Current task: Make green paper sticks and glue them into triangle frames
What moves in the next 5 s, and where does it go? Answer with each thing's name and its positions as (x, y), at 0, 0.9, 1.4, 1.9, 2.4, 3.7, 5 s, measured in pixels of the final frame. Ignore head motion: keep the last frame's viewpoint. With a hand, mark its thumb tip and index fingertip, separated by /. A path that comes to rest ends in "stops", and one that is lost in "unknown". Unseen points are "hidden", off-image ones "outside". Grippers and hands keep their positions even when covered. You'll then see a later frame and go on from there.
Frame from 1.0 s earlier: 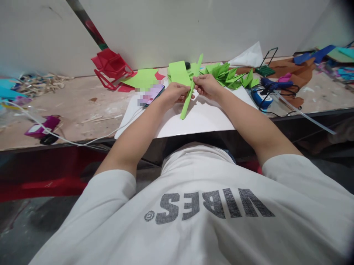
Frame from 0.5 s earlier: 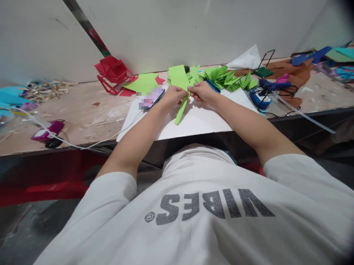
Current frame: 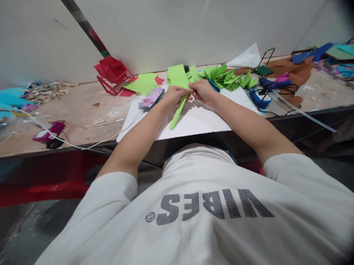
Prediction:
green folded paper strip: (184, 102) (181, 108) (179, 111) (175, 114) (176, 115) stops
right hand: (188, 83)/(192, 86) (187, 83)/(193, 87) (188, 82)/(194, 86) (187, 85)/(191, 89) (188, 81)/(194, 85) (191, 91)/(193, 87) (185, 84)/(192, 84)

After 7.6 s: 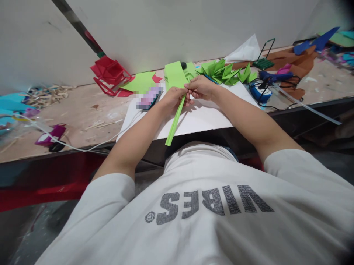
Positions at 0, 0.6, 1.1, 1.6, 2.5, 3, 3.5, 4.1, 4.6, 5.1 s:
green folded paper strip: (178, 113) (180, 108) (182, 101) (184, 95) (189, 82) (193, 76) (195, 70) (196, 67) (201, 63) (195, 71)
right hand: (183, 84)/(189, 85) (182, 84)/(188, 86) (181, 82)/(190, 84) (182, 81)/(190, 82) (185, 78)/(190, 81) (186, 75)/(190, 78) (186, 76)/(189, 80) (185, 79)/(189, 82) (188, 76)/(192, 80) (187, 73)/(189, 80)

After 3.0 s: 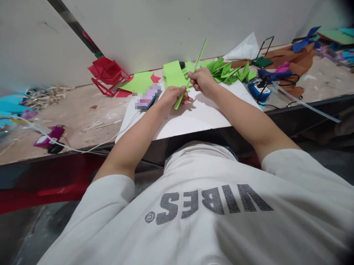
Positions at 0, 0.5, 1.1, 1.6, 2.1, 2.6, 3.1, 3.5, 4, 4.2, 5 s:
green folded paper strip: (192, 75) (194, 70) (195, 66) (200, 62) (193, 70) (182, 84) (177, 88) (180, 99) (173, 109) (172, 111) (171, 112)
left hand: (189, 83)/(186, 94) (189, 82)/(185, 95) (190, 86)/(185, 96) (189, 88)/(186, 95) (191, 89)/(187, 97) (181, 78)/(180, 84) unknown
right hand: (184, 75)/(189, 77) (185, 76)/(188, 79) (183, 79)/(188, 82) (186, 75)/(191, 80) (186, 73)/(188, 80) (180, 86)/(185, 89) (175, 81)/(184, 91) (182, 77)/(187, 84) stops

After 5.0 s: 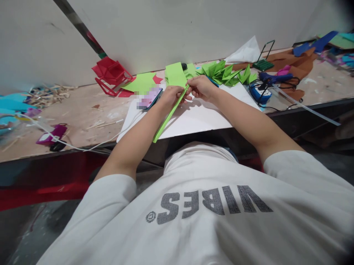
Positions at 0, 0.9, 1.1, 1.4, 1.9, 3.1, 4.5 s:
blue hot glue gun: (271, 79) (271, 79) (271, 79) (271, 79) (271, 79) hidden (200, 51)
left hand: (185, 88)/(187, 94) (187, 94)/(185, 96) (187, 94)/(187, 97) (187, 95)/(187, 97) (187, 95)/(187, 96) (186, 94)/(186, 96) (179, 90)/(180, 91)
right hand: (184, 80)/(188, 85) (185, 88)/(190, 87) (186, 89)/(191, 86) (187, 89)/(190, 85) (189, 87)/(192, 84) unknown

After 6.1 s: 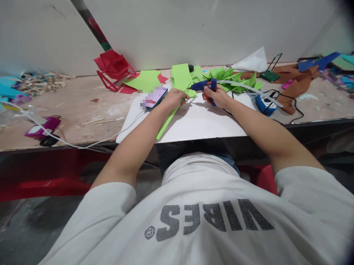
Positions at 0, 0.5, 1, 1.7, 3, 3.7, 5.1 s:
blue hot glue gun: (205, 86) (205, 86) (206, 85) (206, 86) (209, 83) (216, 73) (281, 87)
right hand: (204, 85)/(206, 98) (204, 86)/(207, 98) (203, 86)/(207, 98) (203, 86)/(208, 98) (205, 82)/(210, 94) (210, 71)/(212, 85) (276, 93)/(281, 88)

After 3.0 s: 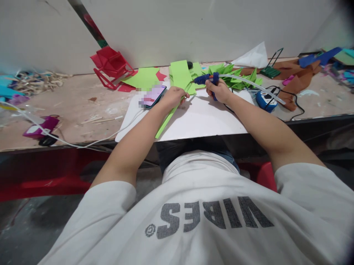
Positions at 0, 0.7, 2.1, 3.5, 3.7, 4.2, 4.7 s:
green folded paper strip: (174, 110) (174, 109) (175, 112) (174, 111) (174, 111) (173, 112) (193, 121)
blue hot glue gun: (208, 79) (216, 68) (282, 82) hidden (289, 91) (289, 96) (289, 96)
left hand: (185, 95)/(186, 96) (186, 93)/(185, 96) (189, 94)/(189, 96) (189, 93)/(189, 96) (189, 94)/(190, 96) (190, 93)/(190, 96) (206, 122)/(202, 125)
right hand: (204, 78)/(210, 91) (209, 67)/(212, 81) (276, 89)/(281, 84) unknown

